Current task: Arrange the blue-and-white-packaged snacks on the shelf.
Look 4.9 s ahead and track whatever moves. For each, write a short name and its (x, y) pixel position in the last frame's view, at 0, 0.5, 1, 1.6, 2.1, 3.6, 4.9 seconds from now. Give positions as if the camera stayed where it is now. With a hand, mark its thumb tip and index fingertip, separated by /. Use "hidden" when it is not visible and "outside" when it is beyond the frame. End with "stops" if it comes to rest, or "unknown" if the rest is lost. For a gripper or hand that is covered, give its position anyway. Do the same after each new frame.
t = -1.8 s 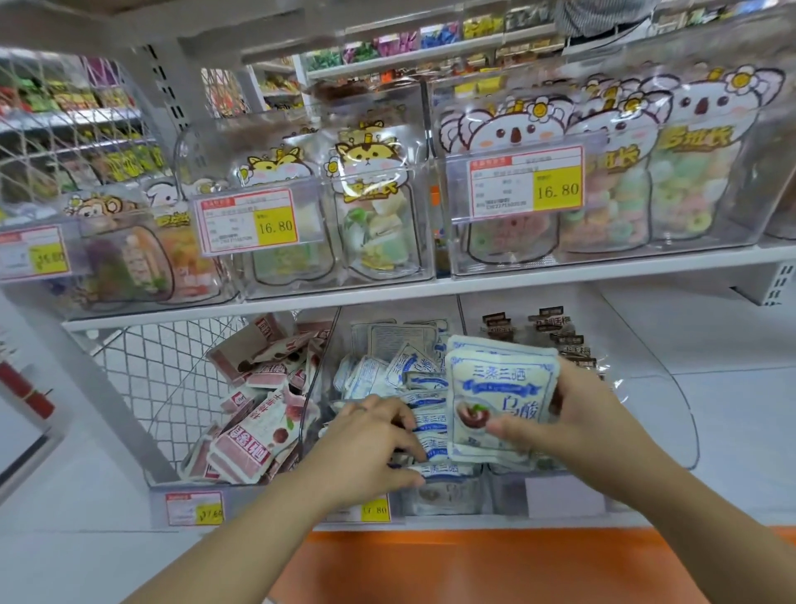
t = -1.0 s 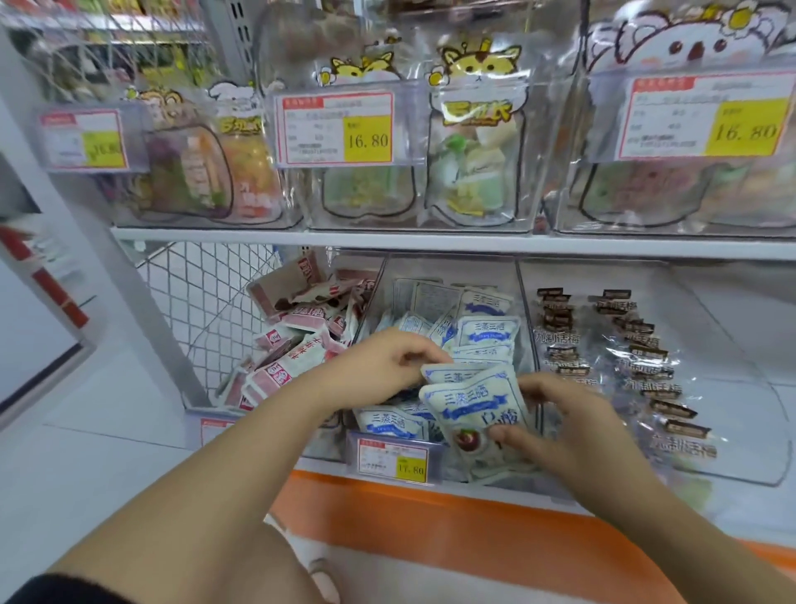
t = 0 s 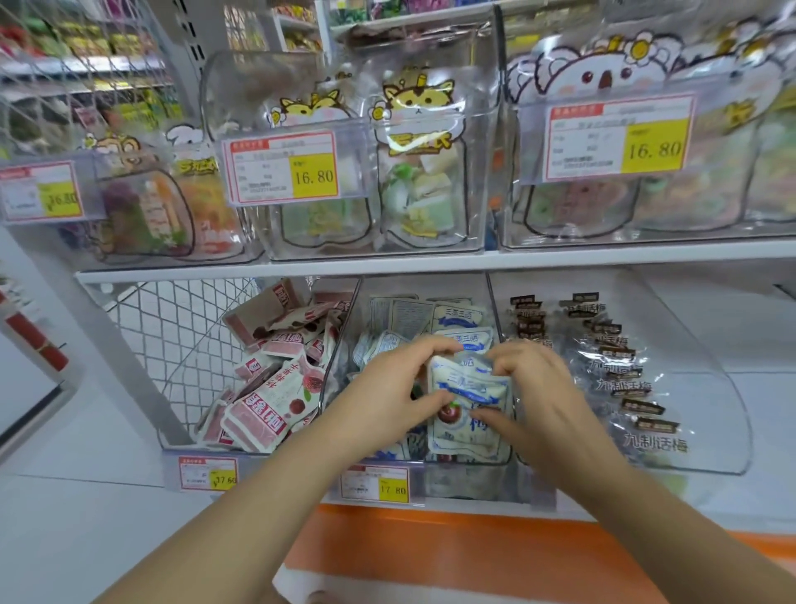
stack of blue-and-white snack packets: (469, 408) (464, 430) (463, 444) stops
blue-and-white plum snack packet: hidden hidden hidden hidden hidden (456, 340) (444, 353)
left hand: (458, 392)/(473, 345) (459, 441)/(477, 380) (461, 436)/(460, 411) (448, 317)/(432, 281) (464, 335)/(474, 343) (452, 327)/(462, 327) (396, 357)/(407, 354)
right hand: (468, 425)/(485, 377) (462, 427)/(442, 365) (498, 483)/(494, 457) (499, 387)/(485, 368) (501, 364)/(488, 317) (460, 349)/(454, 330) (448, 372)/(431, 325)

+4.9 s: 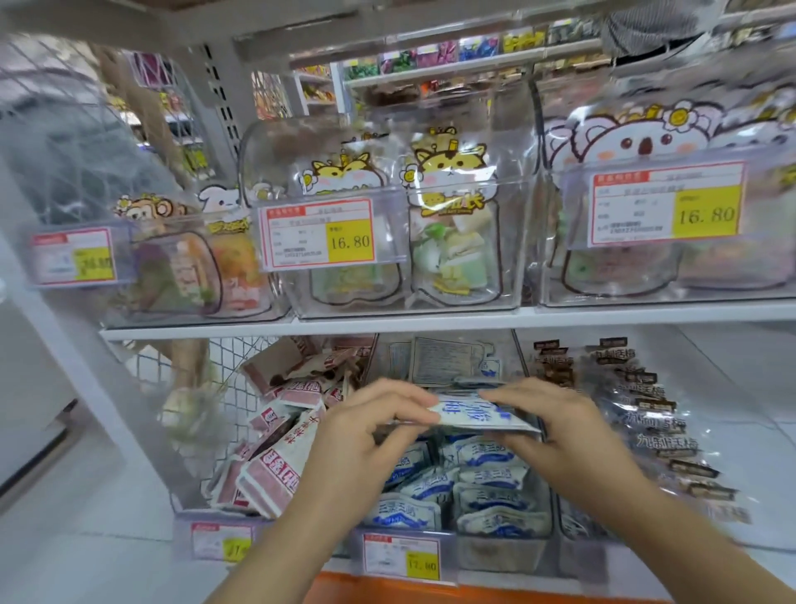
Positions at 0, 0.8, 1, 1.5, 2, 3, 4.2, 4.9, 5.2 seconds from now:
blue-and-white plum snack packet: (479, 413) (483, 417) (474, 370) (432, 349) hidden hidden hidden hidden hidden
small bunch of blue-and-white snack packets: hidden hidden (428, 407) (428, 407) (420, 409) (393, 378) (334, 413) (339, 425) (359, 392)
left hand: (428, 419)/(441, 417) (465, 419)/(467, 392) (390, 366)/(395, 356) (348, 370)/(361, 359) (336, 364)/(344, 353) (341, 371)/(347, 364) (369, 400)/(310, 354) (378, 431)/(371, 399) (322, 397)/(322, 379)
right hand: (481, 432)/(462, 382) (500, 424)/(494, 400) (497, 392)/(474, 366) (408, 351)/(410, 345) (396, 390)/(388, 369) (419, 373)/(411, 375) (351, 433)/(367, 394) (380, 435)/(397, 395) (403, 391)/(398, 354)

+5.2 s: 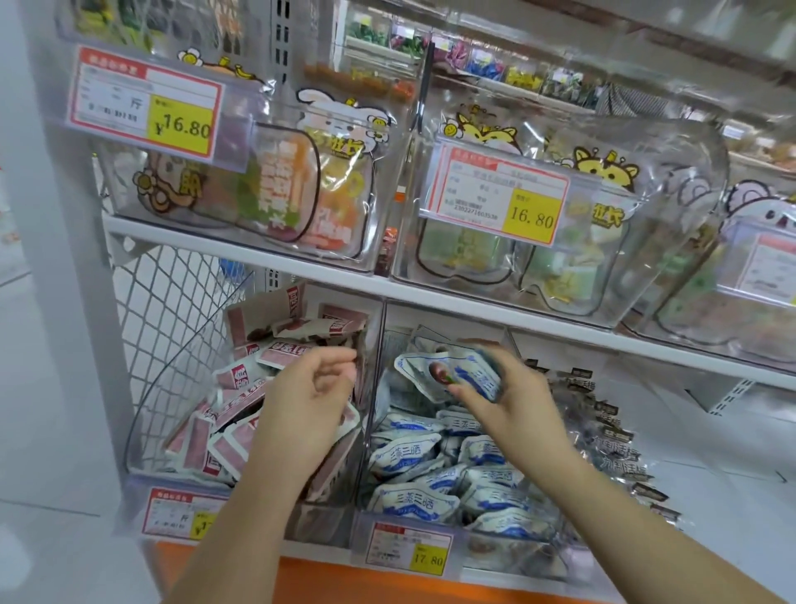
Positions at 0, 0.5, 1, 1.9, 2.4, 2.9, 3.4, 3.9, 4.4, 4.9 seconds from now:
small bunch of blue-and-white snack packets: (448, 375) (403, 399) (410, 410) stops
blue-and-white plum snack packet: hidden hidden (400, 370) (430, 360) (436, 368) (409, 375) (408, 385) (407, 395) stops
blue-and-white plum snack packet: hidden hidden hidden hidden hidden hidden (414, 353) (408, 359) (402, 356) (315, 326)
left hand: (353, 368)/(359, 349) (360, 374)/(370, 358) (357, 359)/(367, 344) (364, 364)/(370, 344) (413, 373)/(394, 344) (364, 360)/(375, 347) (355, 357)/(366, 345) (360, 352)/(372, 341) (387, 335)/(384, 337) (317, 325)/(298, 308)
right hand: (446, 381)/(448, 342) (400, 417)/(393, 384) (390, 389)/(378, 352) (459, 365)/(461, 360) (436, 393)/(439, 360) (436, 359)/(427, 352) (378, 405)/(380, 396) (428, 356)/(411, 341) (443, 381)/(418, 363) (422, 343)/(406, 324)

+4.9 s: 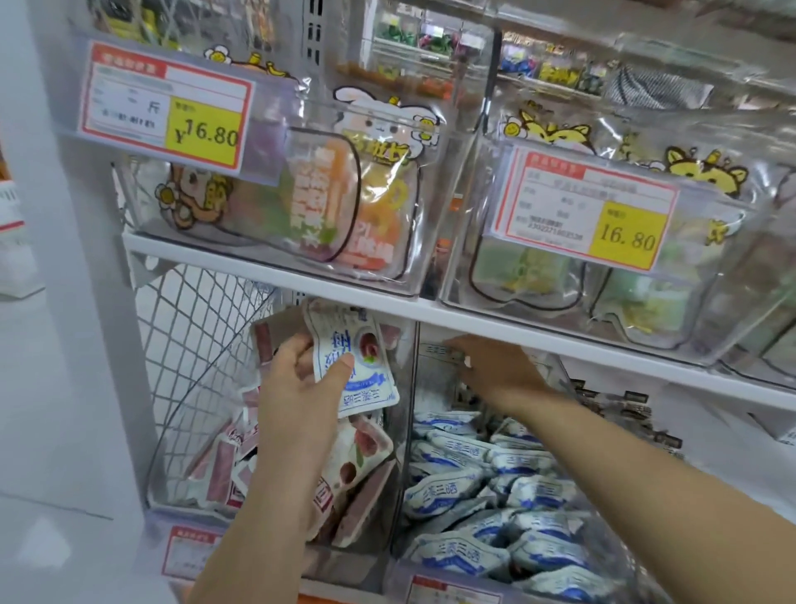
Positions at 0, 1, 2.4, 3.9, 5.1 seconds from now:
blue-and-white plum snack packet: (351, 356) (391, 387) (513, 512) (436, 400) (442, 397)
blue-and-white plum snack packet: (438, 374) (518, 429) (577, 569) (445, 398) (447, 394)
left hand: (349, 347)/(329, 329) (376, 397)/(365, 348) (580, 556)/(539, 429) (412, 392)/(420, 362) (421, 390)/(427, 361)
right hand: (459, 362)/(441, 340) (568, 444)/(526, 429) (558, 469)/(564, 461) (422, 378)/(414, 392) (447, 379)/(442, 388)

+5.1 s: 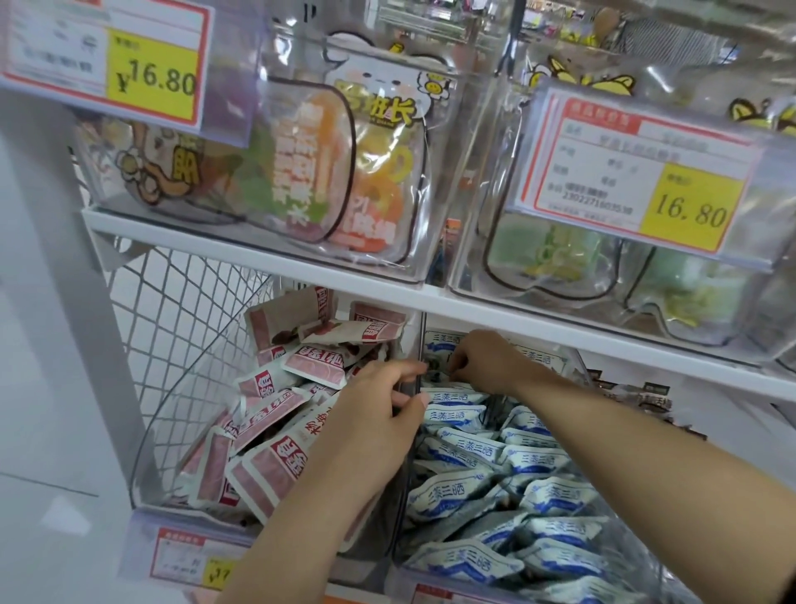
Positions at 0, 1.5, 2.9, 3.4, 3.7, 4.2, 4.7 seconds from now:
blue-and-white plum snack packet: (537, 357) (525, 373) (527, 382) (521, 377) (525, 378) (521, 373) hidden
left hand: (426, 384)/(434, 352) (407, 381)/(424, 355) (508, 364)/(499, 369) (474, 393)/(471, 394) (454, 377)/(453, 376) (476, 382)/(472, 386) (502, 341)/(502, 353)
right hand: (454, 370)/(449, 378) (536, 386)/(553, 415) (545, 388)/(524, 369) (537, 387)/(520, 380) (537, 389)/(521, 381) (542, 386)/(528, 382) (542, 395)/(520, 401)

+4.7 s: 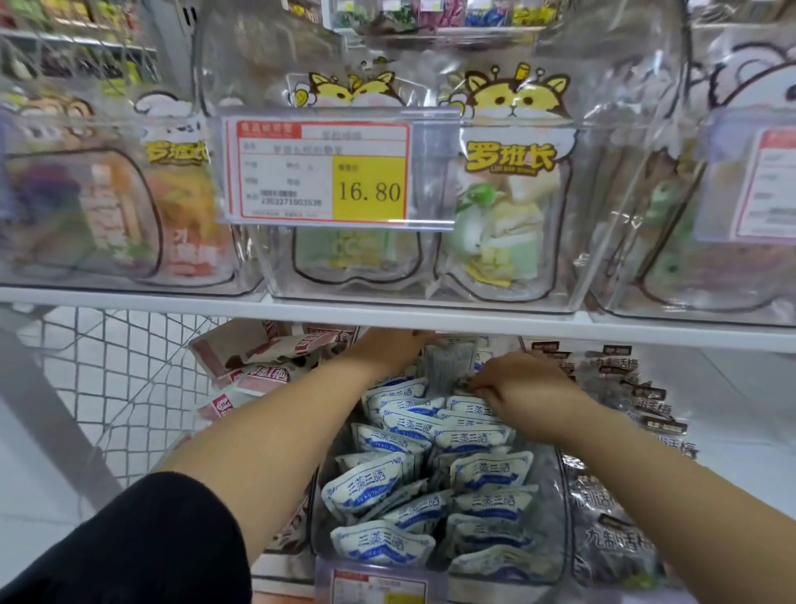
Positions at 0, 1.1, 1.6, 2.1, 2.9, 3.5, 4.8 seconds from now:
blue-and-white plum snack packet: (448, 364) (547, 569) (516, 514) (528, 396) (489, 324) (484, 325) (472, 329)
left hand: (438, 329)/(445, 340) (438, 561)/(483, 589) (492, 499)/(484, 464) (468, 395)/(467, 381) (451, 346)/(451, 326) (451, 350)/(441, 334) (444, 334)/(449, 331)
right hand: (475, 375)/(462, 384) (542, 504)/(507, 469) (557, 523)/(581, 513) (551, 390)/(566, 382) (518, 309)/(528, 314) (514, 314)/(518, 322) (498, 325)/(499, 327)

